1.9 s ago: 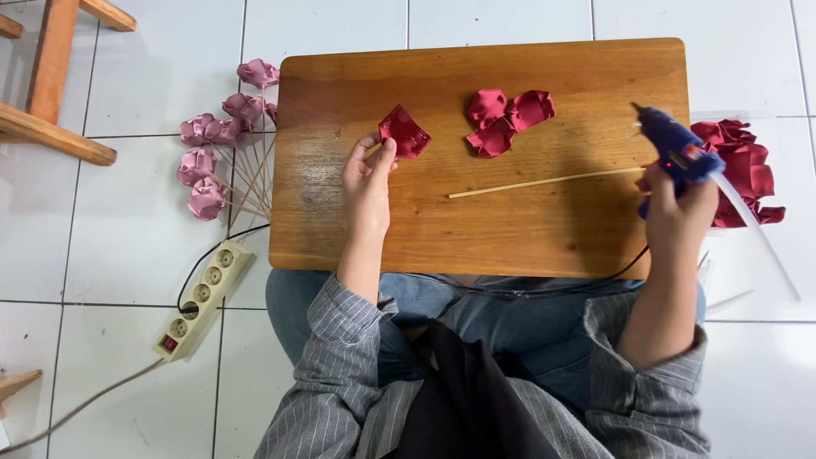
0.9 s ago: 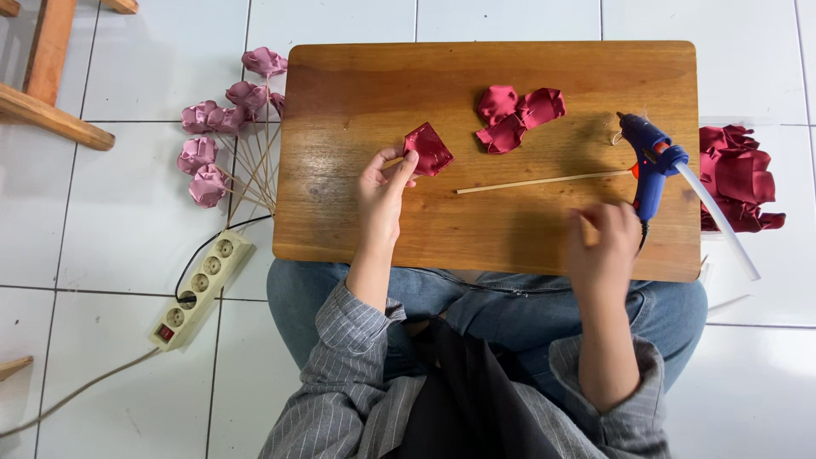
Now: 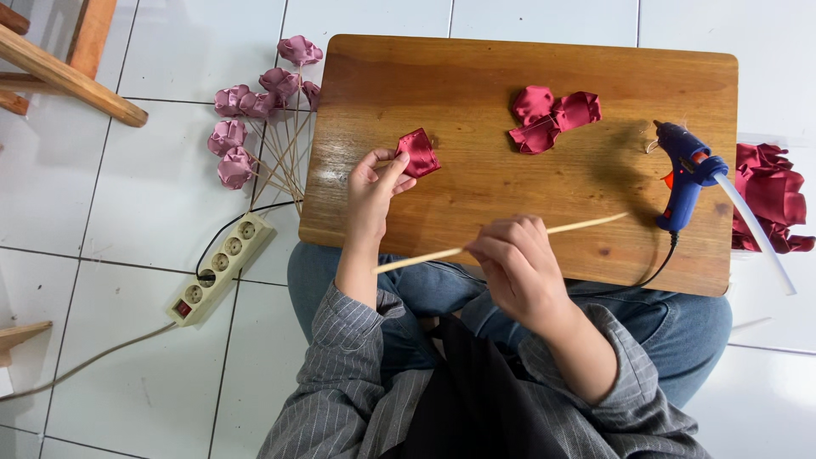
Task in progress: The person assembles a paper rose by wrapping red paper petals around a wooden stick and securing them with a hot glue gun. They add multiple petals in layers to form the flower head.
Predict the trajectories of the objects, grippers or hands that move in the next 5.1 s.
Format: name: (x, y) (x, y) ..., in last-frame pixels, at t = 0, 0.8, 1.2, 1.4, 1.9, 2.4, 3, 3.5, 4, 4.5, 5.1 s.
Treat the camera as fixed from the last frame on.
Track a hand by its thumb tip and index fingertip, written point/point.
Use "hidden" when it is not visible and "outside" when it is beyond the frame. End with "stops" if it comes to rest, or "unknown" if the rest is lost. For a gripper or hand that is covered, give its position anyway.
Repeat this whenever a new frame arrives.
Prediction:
thin wooden stick: (502, 242) (606, 217) (609, 215) (608, 214) (608, 217) (609, 218) (614, 217) (611, 217) (611, 217) (611, 217) (615, 228)
red satin petal: (418, 153) (493, 185) (494, 185) (495, 183) (501, 181) (507, 180) (501, 183) (503, 180) (505, 181) (506, 181) (520, 183)
left hand: (407, 154)/(401, 156) (486, 179)/(483, 180) (488, 174)/(483, 178) (493, 173)/(488, 177) (498, 170)/(494, 174) (505, 169)/(501, 175) (471, 152)/(509, 193) (467, 146)/(508, 192) (506, 183)/(511, 196) (509, 186)/(514, 196) (518, 182)/(526, 195)
right hand: (471, 248)/(469, 247) (560, 212)/(550, 205) (564, 211)/(551, 205) (561, 211)/(551, 205) (569, 214)/(550, 208) (572, 215)/(553, 207) (573, 211)/(554, 206) (573, 214)/(554, 210) (567, 212)/(554, 211) (567, 213)/(555, 212) (552, 216)/(550, 204)

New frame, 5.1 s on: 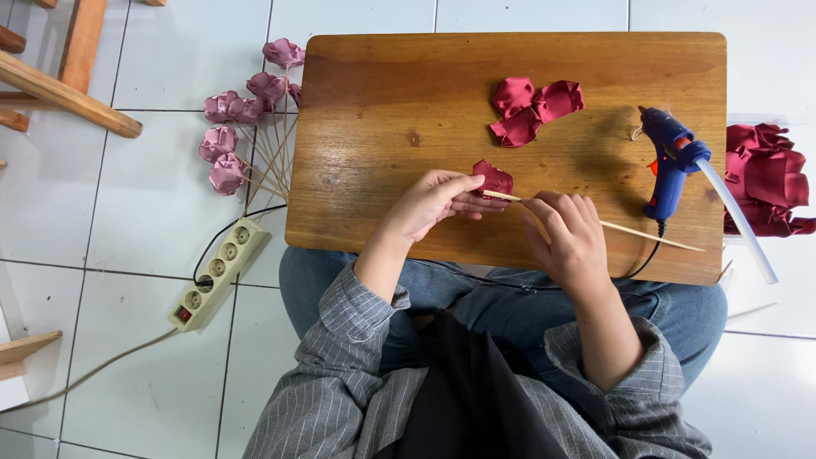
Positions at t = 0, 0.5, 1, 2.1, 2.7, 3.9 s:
thin wooden stick: (594, 222) (605, 228) (609, 231) (606, 232) (607, 242) (595, 238)
left hand: (490, 179)/(501, 192) (486, 192)/(491, 202) (487, 195)/(493, 203) (509, 218)/(505, 197) (515, 208)/(505, 193) (509, 217)/(500, 188)

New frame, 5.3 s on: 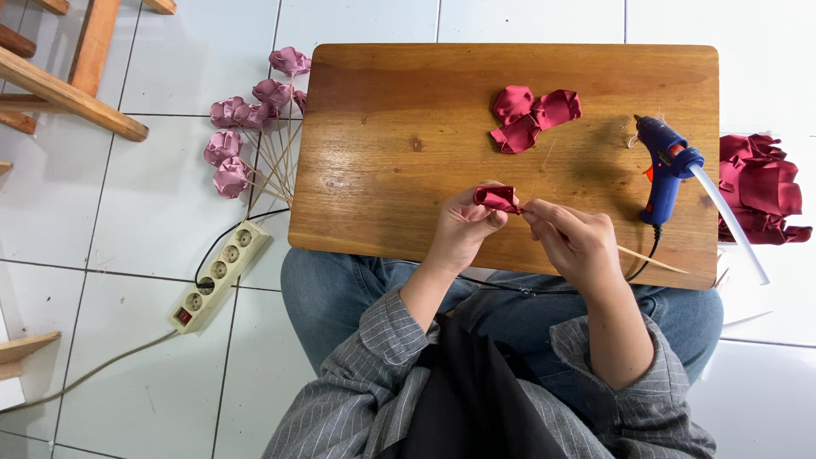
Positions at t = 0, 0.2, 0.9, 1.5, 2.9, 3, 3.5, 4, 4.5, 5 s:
red satin petal: (497, 199) (495, 199) (495, 202) (495, 200) (499, 194) (499, 193) (496, 194) (496, 192) (499, 190) (490, 181)
left hand: (516, 213)/(508, 184) (514, 214)/(510, 193) (509, 212)/(508, 201) (507, 210)/(504, 201) (503, 204)/(500, 188) (503, 204)/(502, 188) (500, 202)/(509, 191) (500, 201)/(505, 196) (512, 205)/(516, 192) (504, 196)/(507, 188)

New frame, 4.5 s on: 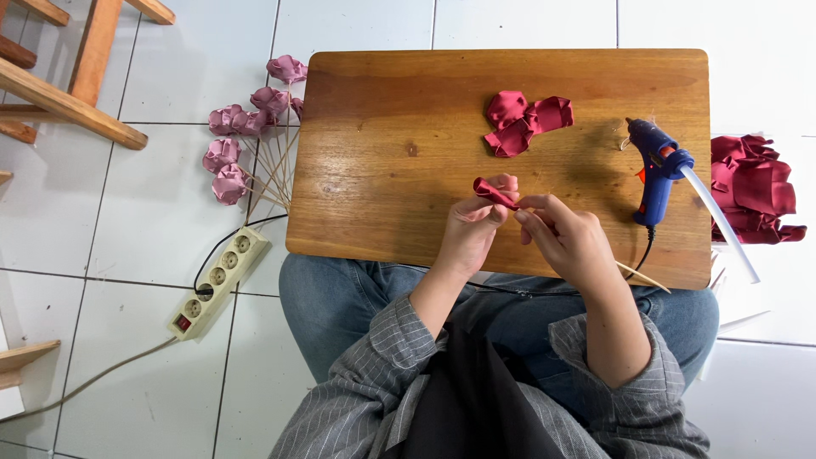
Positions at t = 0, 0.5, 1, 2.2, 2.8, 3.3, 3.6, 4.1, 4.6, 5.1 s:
thin wooden stick: (578, 242) (569, 240) (561, 241) (474, 244) (503, 237) (494, 251) (495, 256) (486, 263) (488, 259) (481, 251)
red satin petal: (493, 194) (484, 185) (463, 181) (466, 172) (530, 165) (511, 197) (515, 210) (500, 206) (501, 201) (493, 195)
left hand: (506, 208)/(510, 196) (498, 200)/(501, 191) (479, 189)/(484, 175) (502, 216)/(512, 191) (384, 209)/(386, 198) (517, 229)/(516, 212) (519, 231)/(522, 224) (509, 229)/(513, 222) (507, 231)/(511, 220) (501, 219)/(505, 220)
right hand: (524, 215)/(515, 208) (521, 219)/(522, 202) (513, 216)/(511, 208) (473, 259)/(477, 238) (500, 246)/(507, 232) (487, 256)/(496, 246) (489, 263)/(499, 254) (514, 268)/(502, 277) (511, 258)/(524, 250) (517, 244)/(534, 236)

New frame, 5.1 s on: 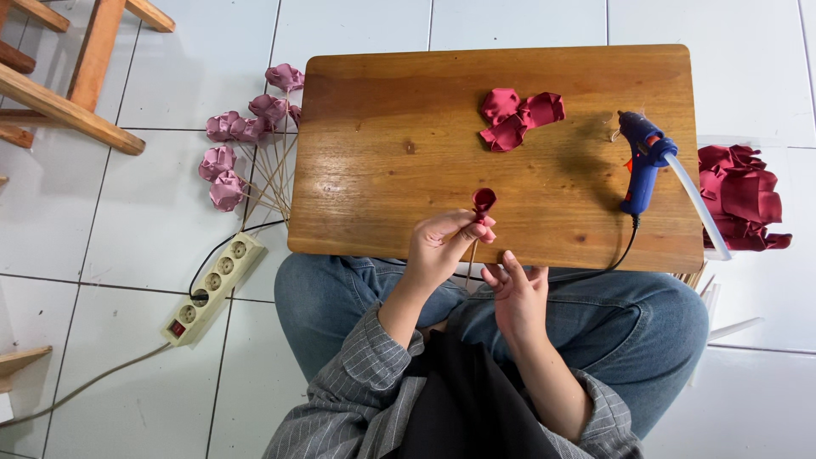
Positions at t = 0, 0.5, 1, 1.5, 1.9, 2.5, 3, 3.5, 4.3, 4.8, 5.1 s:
thin wooden stick: (472, 259) (465, 269) (463, 266) (469, 259) (483, 248) (488, 247) (486, 250) (480, 251) (482, 252) (474, 253) (472, 252)
red satin petal: (483, 204) (472, 213) (467, 208) (473, 198) (512, 201) (512, 199) (510, 205) (506, 193) (507, 184) (497, 182) (487, 180)
left hand: (491, 228)/(495, 229) (476, 235)/(481, 234) (471, 230)/(478, 227) (475, 221)/(485, 218) (507, 226)/(513, 231) (504, 219)/(510, 222) (500, 221)/(511, 228) (491, 217)/(498, 230) (485, 206)/(495, 217) (477, 203)/(489, 215) (472, 206)/(486, 219)
right hand: (509, 252)/(525, 244) (506, 253)/(513, 246) (506, 251)/(518, 244) (500, 257)/(494, 254) (515, 231)/(520, 211) (478, 219)/(483, 205) (476, 217)/(479, 207) (489, 200)/(481, 201) (485, 194)/(481, 194) (482, 198)/(480, 198) (475, 197)/(471, 200)

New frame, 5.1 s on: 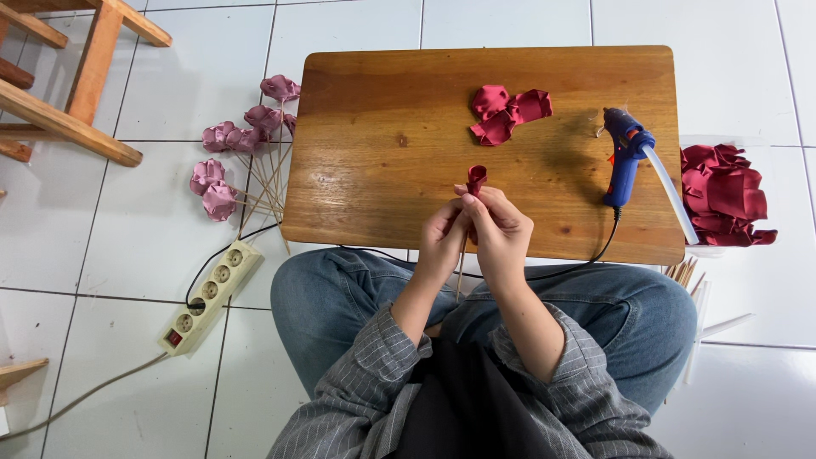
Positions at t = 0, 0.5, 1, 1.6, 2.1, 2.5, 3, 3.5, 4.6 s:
blue hot glue gun: (627, 140) (627, 140) (627, 140) (627, 140) (627, 140) (628, 141) (642, 145) (571, 188) (544, 206)
thin wooden stick: (463, 249) (434, 233) (432, 229) (438, 231) stops
red satin petal: (476, 179) (411, 160) (388, 152) (399, 145) (404, 146) (407, 151) (417, 151) (412, 153) (415, 158)
red satin petal: (490, 101) (490, 101) (489, 103) (498, 98) (475, 181) (477, 181) (481, 180) (473, 180) (480, 189)
left hand: (462, 205)/(476, 217) (419, 189)/(440, 195) (427, 179)/(428, 194) (438, 176)/(432, 193) (466, 181)/(429, 199) (464, 183)/(429, 204) (469, 180)/(436, 203) (459, 181)/(429, 207) (467, 187)/(434, 211)
right hand: (464, 195)/(460, 198) (484, 133)/(491, 118) (491, 123)/(490, 121) (507, 115)/(501, 113) (494, 208)/(483, 208) (598, 189)/(620, 215) (620, 165)/(631, 175) (547, 214)/(543, 207) (521, 217)/(527, 232)

